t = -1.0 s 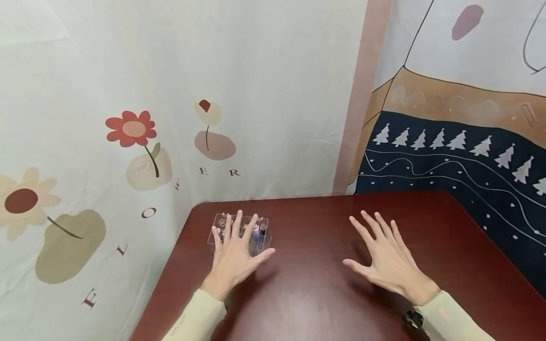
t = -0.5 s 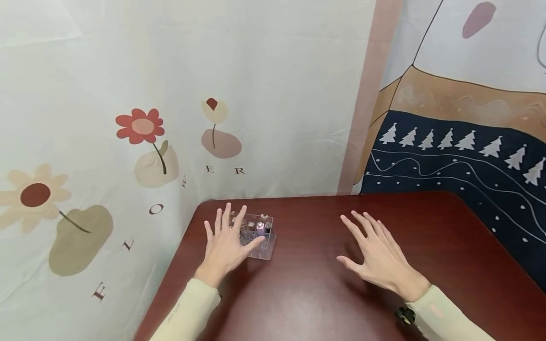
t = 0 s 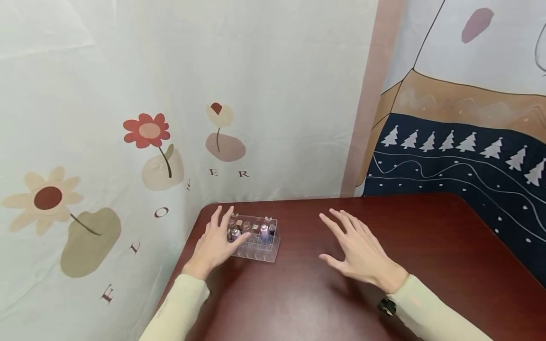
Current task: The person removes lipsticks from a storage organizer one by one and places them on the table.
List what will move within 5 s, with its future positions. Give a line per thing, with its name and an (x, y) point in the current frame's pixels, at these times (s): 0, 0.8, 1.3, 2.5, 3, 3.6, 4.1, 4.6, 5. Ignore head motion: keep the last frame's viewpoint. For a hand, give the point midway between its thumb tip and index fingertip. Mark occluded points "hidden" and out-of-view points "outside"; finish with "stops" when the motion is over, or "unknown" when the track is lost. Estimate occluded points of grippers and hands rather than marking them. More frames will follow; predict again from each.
clear plastic lipstick organizer: (252, 238) (252, 238) (251, 236) (263, 236) (272, 235) (284, 236) (297, 237) (310, 238) (321, 239)
pink and blue gradient lipstick: (235, 235) (235, 235) (237, 236) (250, 239) (258, 239) (270, 239) (284, 240) (296, 242) (308, 243)
clear lipstick with round silver top: hidden (226, 234) (227, 234) (239, 237) (248, 238) (261, 238) (274, 239) (286, 241) (296, 241)
left hand: (233, 220) (227, 228) (227, 230) (236, 232) (244, 233) (257, 232) (270, 234) (281, 236) (292, 236)
right hand: (313, 236) (273, 231) (261, 232) (276, 230) (284, 230) (298, 231) (312, 232) (325, 233) (337, 234)

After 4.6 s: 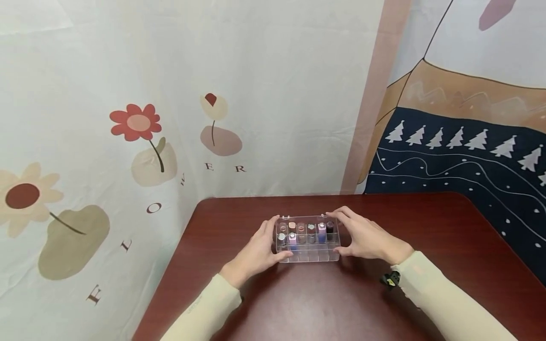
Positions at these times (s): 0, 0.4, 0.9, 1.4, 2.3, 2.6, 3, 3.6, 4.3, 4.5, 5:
clear plastic lipstick organizer: (307, 239) (319, 239) (323, 240) stops
pink and blue gradient lipstick: (293, 242) (305, 243) stops
clear lipstick with round silver top: (282, 241) (293, 241) (296, 241) stops
left hand: (278, 236) (288, 235) stops
right hand: (323, 234) (336, 235) (336, 233) (334, 227) (314, 230) (307, 234) (299, 237) stops

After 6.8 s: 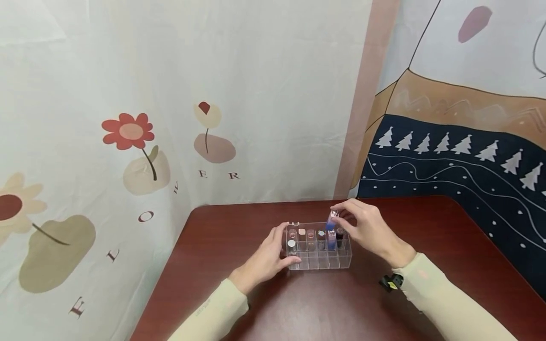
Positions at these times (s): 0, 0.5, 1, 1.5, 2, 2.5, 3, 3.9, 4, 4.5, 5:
pink and blue gradient lipstick: (332, 221) (349, 213) (358, 217) (359, 227) stops
right hand: (326, 217) (344, 209) (352, 213) (352, 223) (352, 227) (352, 228) (348, 226) (317, 231) (313, 233) (300, 238) (292, 242)

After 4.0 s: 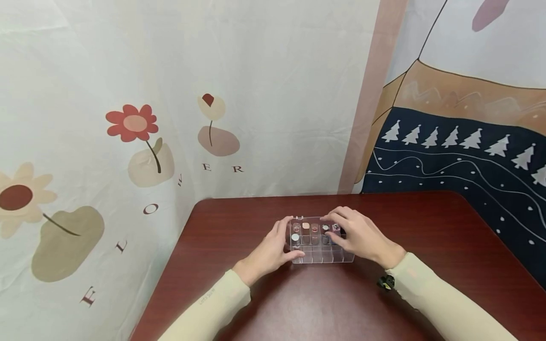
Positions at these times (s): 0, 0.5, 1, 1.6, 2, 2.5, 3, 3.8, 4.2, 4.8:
right hand: (318, 228) (304, 233) (296, 236) (290, 239) (289, 239) (290, 240) (290, 240) (290, 238) (292, 235) (296, 231)

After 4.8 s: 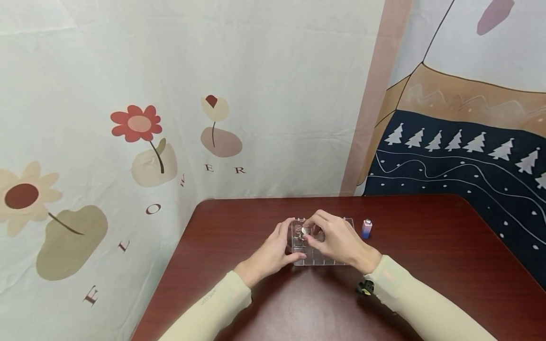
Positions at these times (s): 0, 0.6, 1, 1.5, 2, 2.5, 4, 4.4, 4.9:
clear lipstick with round silver top: (304, 234) (312, 230) (320, 226) (328, 223) (338, 220) (349, 215) (381, 211) (383, 215) (382, 221)
right hand: (299, 233) (308, 228) (315, 225) (323, 222) (333, 218) (344, 215) (377, 210) (379, 213) (378, 220)

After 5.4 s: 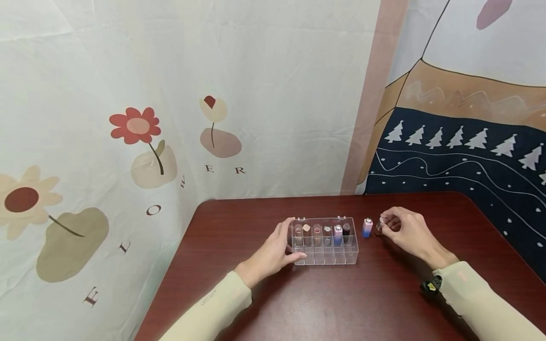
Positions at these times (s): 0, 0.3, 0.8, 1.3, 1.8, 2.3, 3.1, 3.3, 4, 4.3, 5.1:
right hand: (375, 224) (374, 226) (374, 225) (374, 223) (375, 218) (371, 217) (358, 221) (355, 223) (345, 229) (341, 229) (338, 230)

